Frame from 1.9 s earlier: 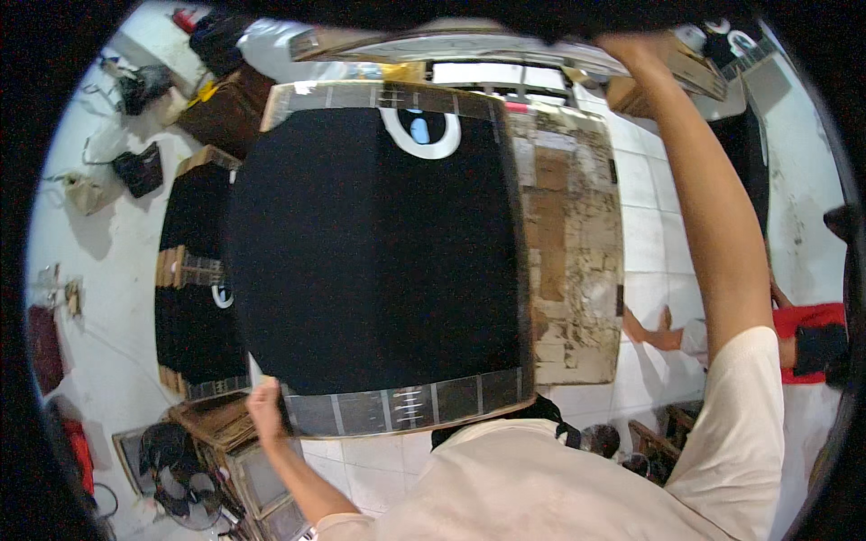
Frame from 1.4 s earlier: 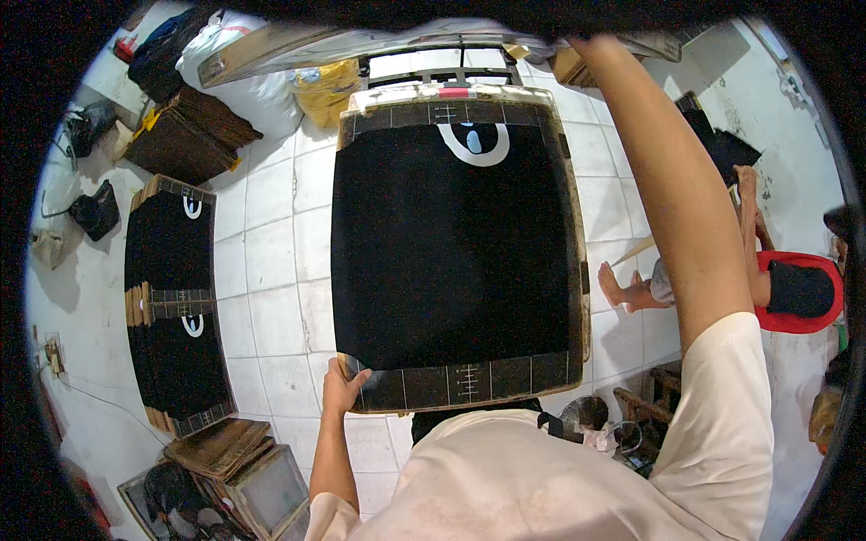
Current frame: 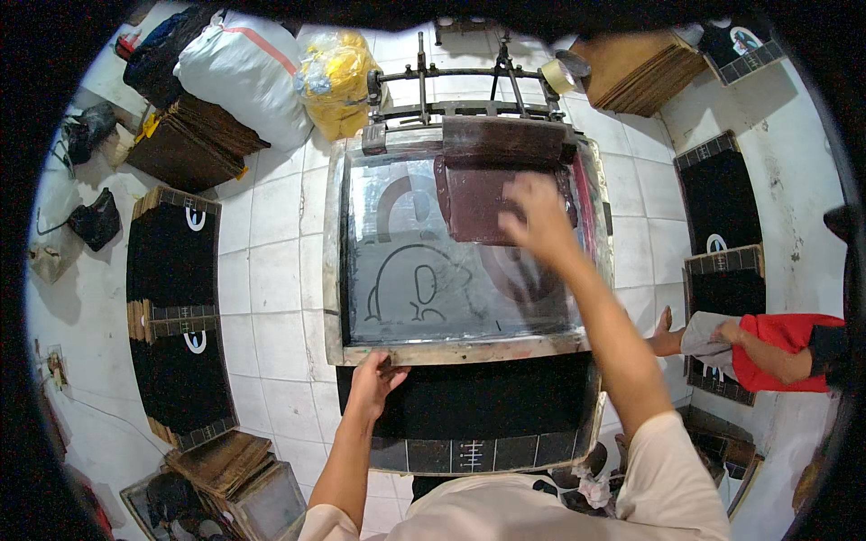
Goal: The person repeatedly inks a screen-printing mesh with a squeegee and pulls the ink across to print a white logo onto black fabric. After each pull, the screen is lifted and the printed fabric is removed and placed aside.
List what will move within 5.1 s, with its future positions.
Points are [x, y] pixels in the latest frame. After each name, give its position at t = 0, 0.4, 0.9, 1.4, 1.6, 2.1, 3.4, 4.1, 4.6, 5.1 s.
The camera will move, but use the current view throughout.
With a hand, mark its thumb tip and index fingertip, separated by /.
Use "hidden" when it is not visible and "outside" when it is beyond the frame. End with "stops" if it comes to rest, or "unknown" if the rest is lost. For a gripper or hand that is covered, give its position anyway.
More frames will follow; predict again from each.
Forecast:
wooden screen-printing frame with mesh: [467, 246] [461, 243] [461, 243] [461, 243] [461, 243] [461, 243] [458, 242] [517, 32] [505, 34] [490, 36]
wooden-handled squeegee: [503, 138] [502, 150] [505, 173] [509, 181] [503, 148] [501, 144] [505, 135] stops
board with black printed fabric: hidden hidden hidden hidden hidden hidden hidden hidden [408, 341] [324, 350]
left hand: [383, 350]/[391, 353] [378, 344]/[337, 324] [395, 345]/[343, 316] [395, 345]/[343, 315] [394, 344]/[343, 314] [395, 345]/[343, 314] [346, 331]/[334, 324] [361, 376]/[364, 375] [408, 443]/[407, 441] [295, 406]/[300, 414]
right hand: [505, 220]/[508, 191] [510, 155]/[498, 141] [514, 181]/[507, 172] [518, 186]/[506, 178] [515, 153]/[503, 146] [514, 146]/[503, 138] [506, 178]/[494, 144] [701, 45]/[684, 27] unknown

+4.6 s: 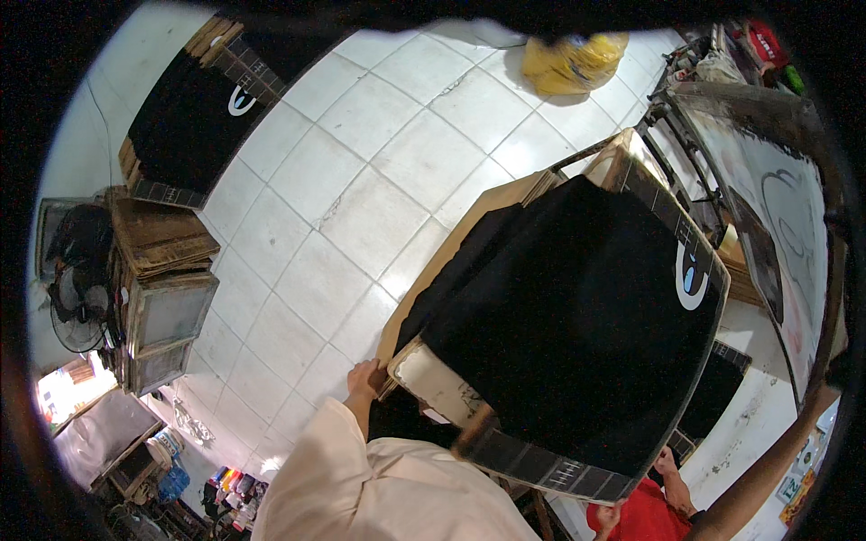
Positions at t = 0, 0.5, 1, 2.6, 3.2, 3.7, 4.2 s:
wooden screen-printing frame with mesh: [756, 203] [757, 200] [757, 197] [754, 191] [637, 282] [635, 274] [635, 274]
wooden-handled squeegee: [713, 253] [713, 253] [713, 253] [713, 253] [713, 253] [699, 257] [689, 286]
board with black printed fabric: [447, 277] [431, 234] [339, 147] [567, 315] [540, 394] stops
left hand: [384, 369]/[381, 365] [356, 263]/[344, 272] [40, 276]/[44, 314] [420, 359]/[388, 328] [538, 290]/[533, 294] [529, 292]/[515, 226] [532, 302]/[516, 227]

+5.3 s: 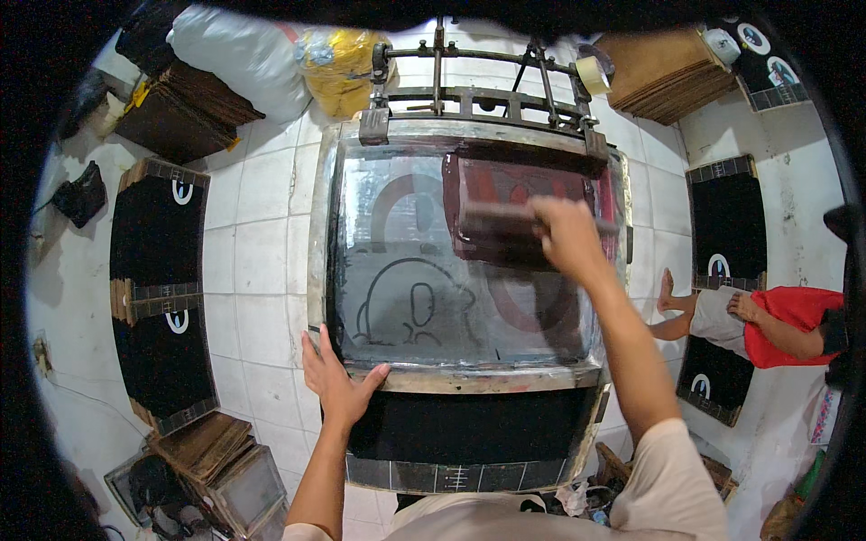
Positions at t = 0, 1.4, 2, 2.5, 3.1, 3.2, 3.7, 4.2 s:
wooden screen-printing frame with mesh: [463, 257] [470, 260] [543, 82] [594, 12] outside outside [579, 71] [517, 117]
wooden-handled squeegee: [534, 216] [532, 139] hidden hidden hidden hidden hidden hidden
board with black printed fabric: hidden hidden hidden [391, 326] [354, 337] [327, 342] [180, 458] [379, 365]
left hand: [385, 369]/[318, 327] [330, 351]/[319, 340] [296, 318]/[291, 286] [405, 451]/[403, 441] [356, 428]/[362, 435] [320, 418]/[328, 425] [142, 539]/outside [277, 459]/[286, 475]
right hand: [548, 228]/[533, 214] [524, 150]/[517, 101] [782, 160]/[769, 117] unknown

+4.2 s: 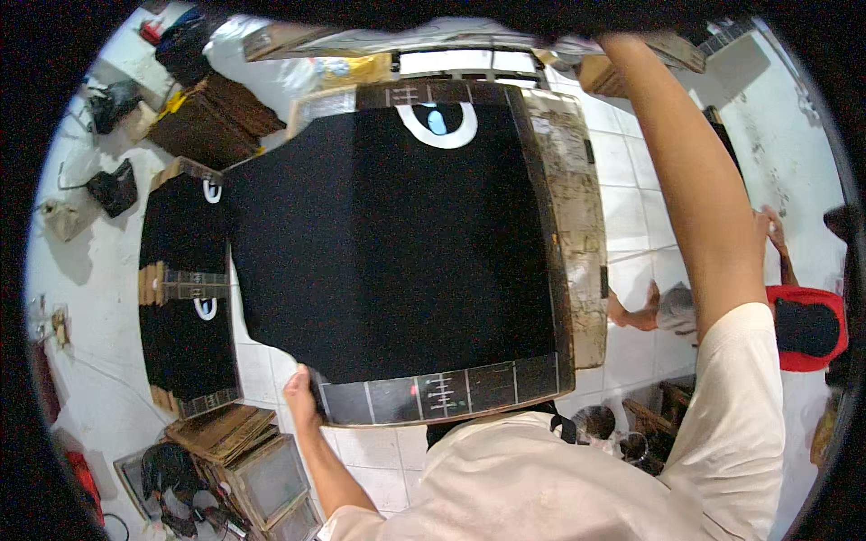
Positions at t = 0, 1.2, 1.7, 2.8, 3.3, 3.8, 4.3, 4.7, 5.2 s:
wooden screen-printing frame with mesh: [474, 41] [448, 14] [458, 80] [466, 158] stops
wooden-handled squeegee: hidden hidden [482, 21] [515, 139] [505, 102] [505, 109] [503, 98] [509, 119] [499, 93]
board with black printed fabric: [406, 246] [478, 233] [477, 250] stops
left hand: [302, 365]/[308, 385] [384, 353]/[357, 349] [362, 205]/[357, 192] [412, 253]/[366, 224] [412, 254]/[365, 227] [411, 254]/[366, 226] [409, 258]/[366, 225] [369, 242]/[356, 241] [363, 241]/[356, 245]
right hand: outside outside [549, 83]/[558, 72] [525, 151]/[516, 144] [514, 114]/[503, 104] [518, 125]/[509, 118] [515, 111]/[507, 107] [520, 140]/[512, 132] [505, 103]/[498, 95]

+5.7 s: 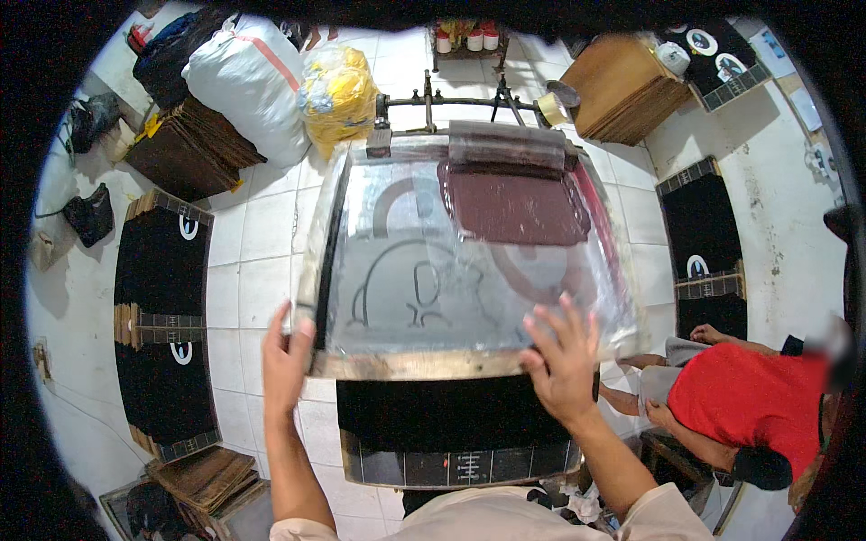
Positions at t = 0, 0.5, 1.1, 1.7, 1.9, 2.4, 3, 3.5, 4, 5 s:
wooden screen-printing frame with mesh: [467, 250] [485, 69] [557, 51] [533, 78] [513, 89] [472, 89] [448, 91] [455, 68] [455, 47] [457, 249]
wooden-handled squeegee: [507, 146] hidden hidden hidden hidden hidden hidden hidden hidden [502, 175]
board with black printed fabric: hidden hidden hidden [257, 411] [182, 427] [360, 351] [465, 332] [465, 324] [464, 326] [469, 406]
left hand: [308, 321]/[289, 299] [342, 405]/[342, 406] [388, 471]/[387, 469] [204, 475]/[205, 479] unknown
right hand: [519, 347]/[526, 314] [627, 1]/[644, 20] outside outside/[628, 12] outside/[623, 17] outside/[614, 20] outside outside outside [502, 168]/[494, 150]

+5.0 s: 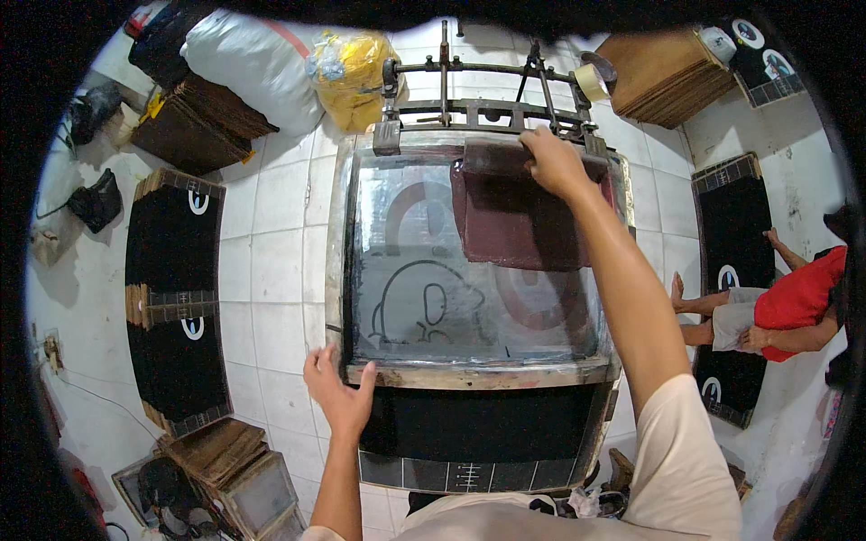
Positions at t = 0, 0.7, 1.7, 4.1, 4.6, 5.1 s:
wooden screen-printing frame with mesh: [476, 257] [476, 257] [476, 257] hidden hidden [496, 46]
board with black printed fabric: hidden hidden hidden [408, 334] [386, 332] [379, 333]
left hand: [373, 369]/[334, 349] [397, 368]/[338, 327] [397, 367]/[339, 325] [416, 453]/[415, 448] [400, 444]/[401, 441] [406, 436]/[406, 436]
right hand: [530, 161]/[523, 140] [538, 152]/[527, 139] [542, 184]/[527, 173] unknown

